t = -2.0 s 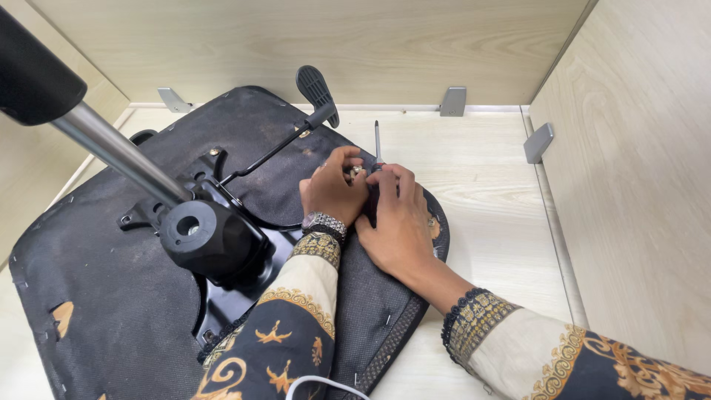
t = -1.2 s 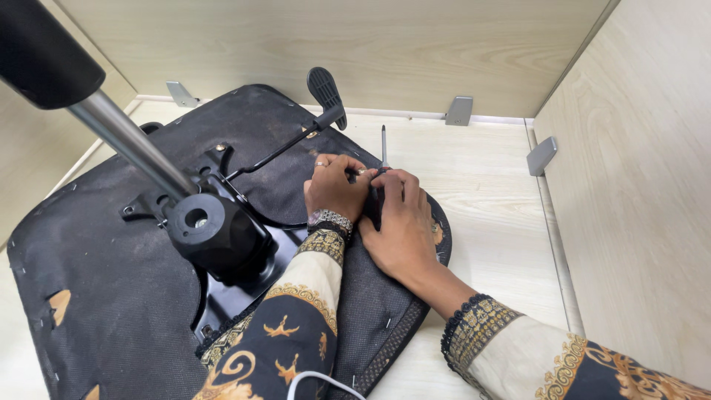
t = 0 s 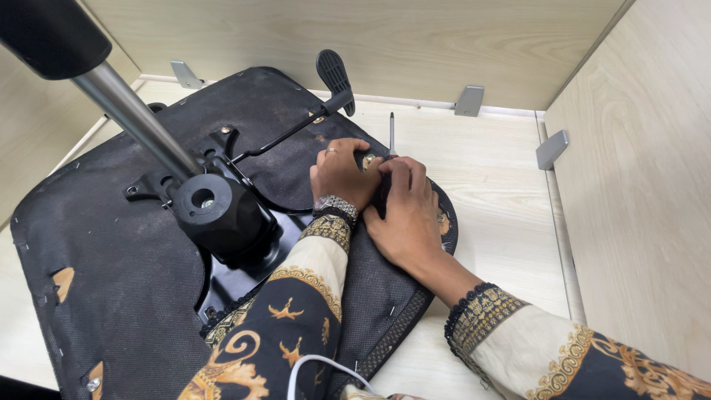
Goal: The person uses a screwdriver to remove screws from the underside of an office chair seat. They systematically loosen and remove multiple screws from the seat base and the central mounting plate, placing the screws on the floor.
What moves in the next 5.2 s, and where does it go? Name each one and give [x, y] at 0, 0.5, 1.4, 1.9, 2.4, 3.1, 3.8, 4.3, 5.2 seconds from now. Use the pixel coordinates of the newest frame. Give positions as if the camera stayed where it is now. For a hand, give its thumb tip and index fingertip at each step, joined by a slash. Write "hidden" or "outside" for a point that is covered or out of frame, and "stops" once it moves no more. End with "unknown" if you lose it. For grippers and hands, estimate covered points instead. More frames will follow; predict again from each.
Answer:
left hand: [379, 160]/[364, 148] [375, 161]/[376, 154] [378, 160]/[364, 164] [377, 157]/[362, 148] [377, 159]/[364, 161] [376, 158]/[369, 152] [378, 158]/[362, 159] [379, 160]/[365, 161] [373, 151]/[365, 155]

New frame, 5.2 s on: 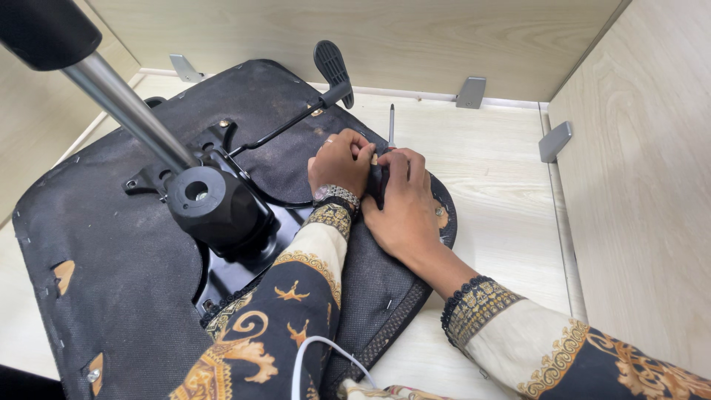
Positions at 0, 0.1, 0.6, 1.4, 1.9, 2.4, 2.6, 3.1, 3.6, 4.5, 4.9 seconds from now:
red and black screwdriver: [390, 149] [390, 149] [388, 150] [415, 150] [511, 145] [491, 125] [451, 115] [402, 132] [401, 104] [334, 63] [326, 69]
left hand: [371, 146]/[363, 149] [372, 148]/[363, 150] [367, 153]/[358, 144] [391, 137]/[388, 131] [472, 172]/[475, 165] [456, 171]/[451, 157] [411, 173]/[391, 149] [337, 128]/[314, 112] [282, 112]/[295, 105] [285, 123]/[277, 103] [298, 122]/[303, 93]
right hand: [370, 199]/[385, 160] [372, 201]/[385, 162] [377, 200]/[388, 159] [436, 152]/[451, 145] [513, 156]/[533, 149] [497, 121]/[520, 115] [466, 105]/[486, 99] [414, 124]/[431, 112] [431, 110]/[451, 93] [332, 34]/[351, 30] [323, 36]/[342, 27]

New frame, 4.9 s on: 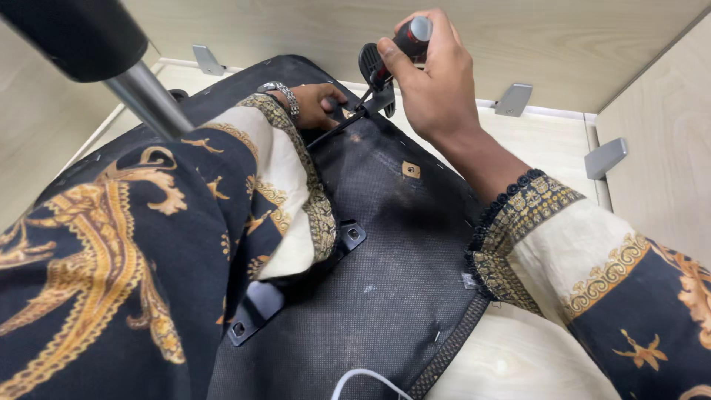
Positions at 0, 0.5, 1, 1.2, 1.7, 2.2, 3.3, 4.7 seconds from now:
red and black screwdriver: [383, 72] [386, 77] [384, 70] [376, 64] [382, 59] [382, 58] [373, 64] [384, 53]
left hand: [336, 129]/[342, 102] [340, 133]/[343, 114] [343, 134]/[350, 118] [345, 132]/[352, 115] [340, 125]/[349, 115] [354, 122]/[350, 115] [355, 121]/[357, 112] [363, 143]/[359, 117]
right hand: [385, 40]/[403, 33] [389, 47]/[407, 43] [371, 58]/[404, 24] [368, 57]/[400, 4] [384, 23]/[397, 2] [393, 12]/[411, 13] [376, 25]/[384, 25] outside

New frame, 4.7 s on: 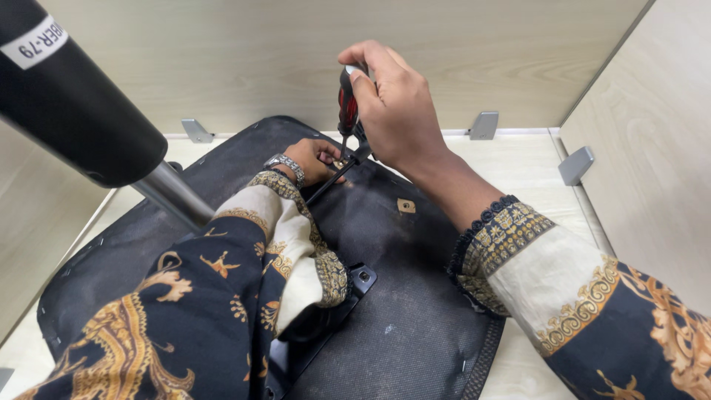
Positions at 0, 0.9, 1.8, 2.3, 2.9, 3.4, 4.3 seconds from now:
red and black screwdriver: [348, 114] [359, 120] [345, 126] [358, 118] [350, 115] [349, 114] [391, 160]
left hand: [343, 184]/[335, 160] [337, 172]/[334, 156] [339, 165]/[327, 156] stops
right hand: [355, 68]/[345, 55] [363, 91]/[359, 79] [333, 122]/[331, 106] [359, 90]/[367, 89] [357, 98]/[342, 58] [359, 79]/[338, 71] [403, 165]/[419, 163]

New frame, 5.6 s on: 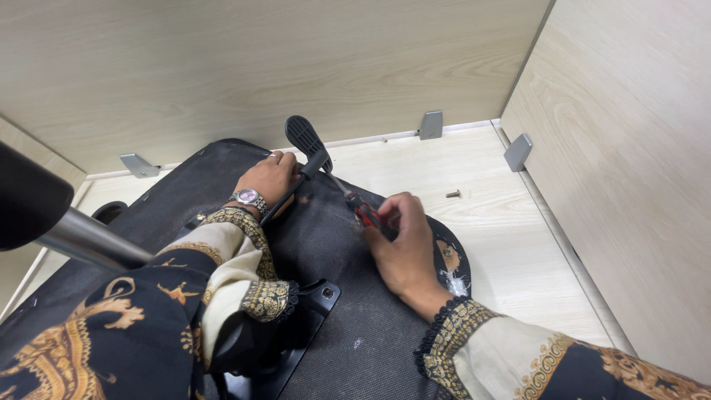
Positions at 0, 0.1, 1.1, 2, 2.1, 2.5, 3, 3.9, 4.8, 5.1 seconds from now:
red and black screwdriver: [358, 207] [353, 209] [346, 221] stops
right hand: [365, 228]/[382, 214] [358, 238]/[373, 217] [348, 262]/[355, 227] stops

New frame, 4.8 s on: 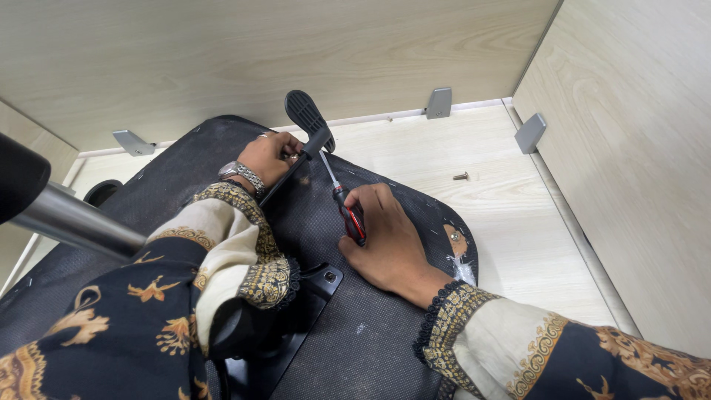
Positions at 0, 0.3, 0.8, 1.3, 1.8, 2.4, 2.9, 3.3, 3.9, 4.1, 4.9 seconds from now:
left hand: [299, 161]/[298, 153] [300, 162]/[284, 157] [301, 164]/[291, 149] [298, 160]/[299, 148] [297, 159]/[294, 151] [297, 159]/[283, 151] [301, 159]/[297, 144] [297, 161]/[293, 150] [296, 158]/[282, 157] [298, 158]/[298, 150] [296, 159]/[291, 153]

